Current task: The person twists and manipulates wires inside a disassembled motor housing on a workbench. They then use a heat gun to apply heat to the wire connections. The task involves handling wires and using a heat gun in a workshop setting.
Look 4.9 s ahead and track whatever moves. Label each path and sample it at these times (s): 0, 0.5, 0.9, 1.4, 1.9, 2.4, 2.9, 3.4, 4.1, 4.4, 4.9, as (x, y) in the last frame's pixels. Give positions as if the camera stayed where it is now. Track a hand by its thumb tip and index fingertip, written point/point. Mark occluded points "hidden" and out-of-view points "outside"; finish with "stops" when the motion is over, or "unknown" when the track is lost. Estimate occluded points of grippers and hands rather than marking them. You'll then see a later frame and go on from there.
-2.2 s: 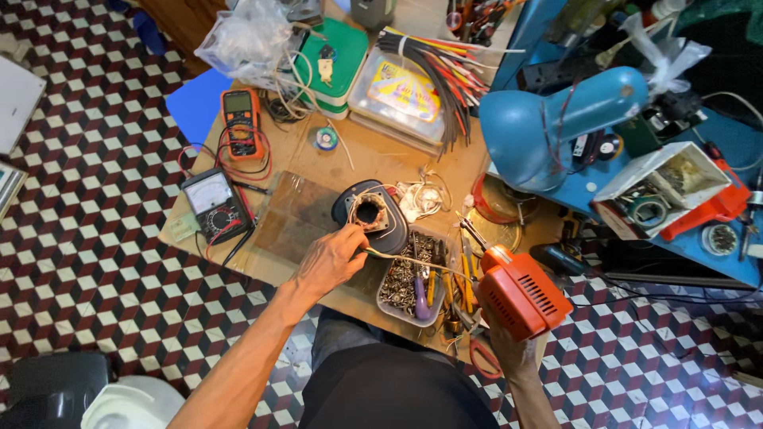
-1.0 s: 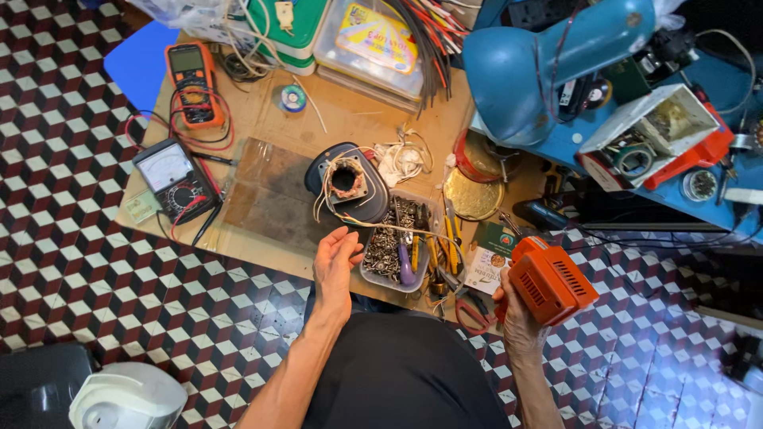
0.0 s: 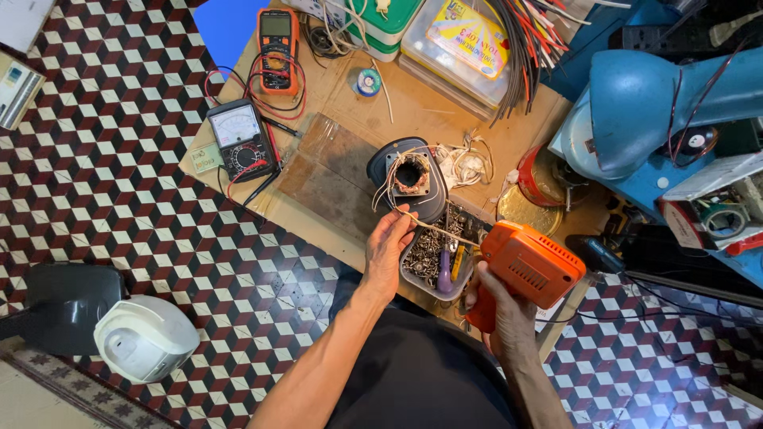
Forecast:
orange soldering gun: (528, 265) (559, 282) (673, 342) (663, 383) (698, 426) (636, 348) (565, 327) (525, 360) (549, 338) (538, 357) (530, 346)
blue solder spool with green label: (368, 82) (368, 82) (368, 82) (368, 82) (368, 82) (368, 82) (368, 82) (360, 106) (376, 141) (373, 146) (378, 136)
beige motor lead wires: (436, 229) (442, 230) (458, 231) stops
left hand: (403, 219)/(407, 209) (399, 218)/(403, 211) (440, 253)/(443, 256) (520, 289)/(522, 250) (532, 249)/(518, 259) (505, 272)/(503, 269) (364, 116)/(358, 105) (364, 99)/(360, 78) (376, 109)/(368, 112) (383, 112)/(378, 114) (390, 122)/(381, 122)
right hand: (481, 271)/(486, 258) (511, 279)/(516, 269) (615, 320)/(622, 307) (619, 355)/(618, 344) (655, 389)/(659, 381) (594, 323)/(603, 311) (514, 300)/(520, 292) (482, 321)/(497, 317) (503, 303)/(515, 301) (496, 327)/(501, 324) (487, 307)/(497, 305)

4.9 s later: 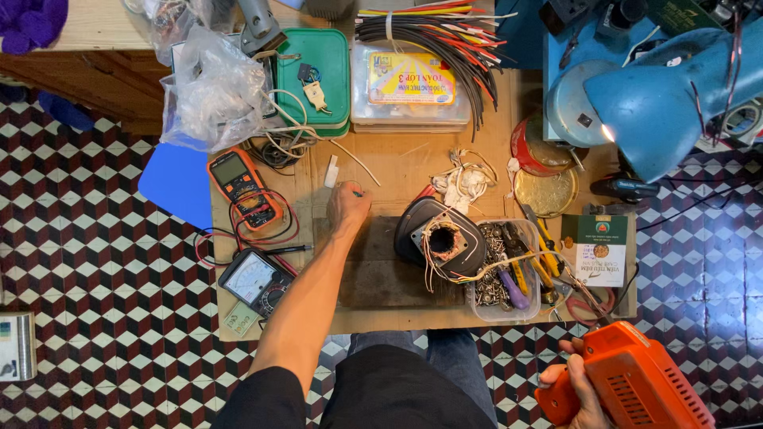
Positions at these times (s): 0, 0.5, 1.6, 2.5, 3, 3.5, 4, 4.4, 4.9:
orange soldering gun: (635, 380) (644, 396) (566, 387) (606, 319) (619, 320) (608, 314) (599, 313) stops
blue solder spool with green label: (358, 197) (370, 276) hidden (478, 332) (489, 326) (493, 324) stops
beige motor lead wires: (494, 266) (494, 266) (494, 266) (494, 266) (509, 282) (514, 290) (521, 300) stops
left hand: (368, 193)/(359, 196) (372, 263)/(373, 259) (471, 326)/(465, 325) (474, 315)/(471, 308) (484, 312)/(477, 290) (491, 312)/(482, 290) (490, 309)/(486, 295) stops
right hand: (574, 357)/(578, 342) (575, 376)/(591, 350) (520, 391)/(520, 382) (575, 349)/(565, 335) (589, 352)/(577, 331) (577, 346)/(567, 328) (571, 344)/(565, 334) stops

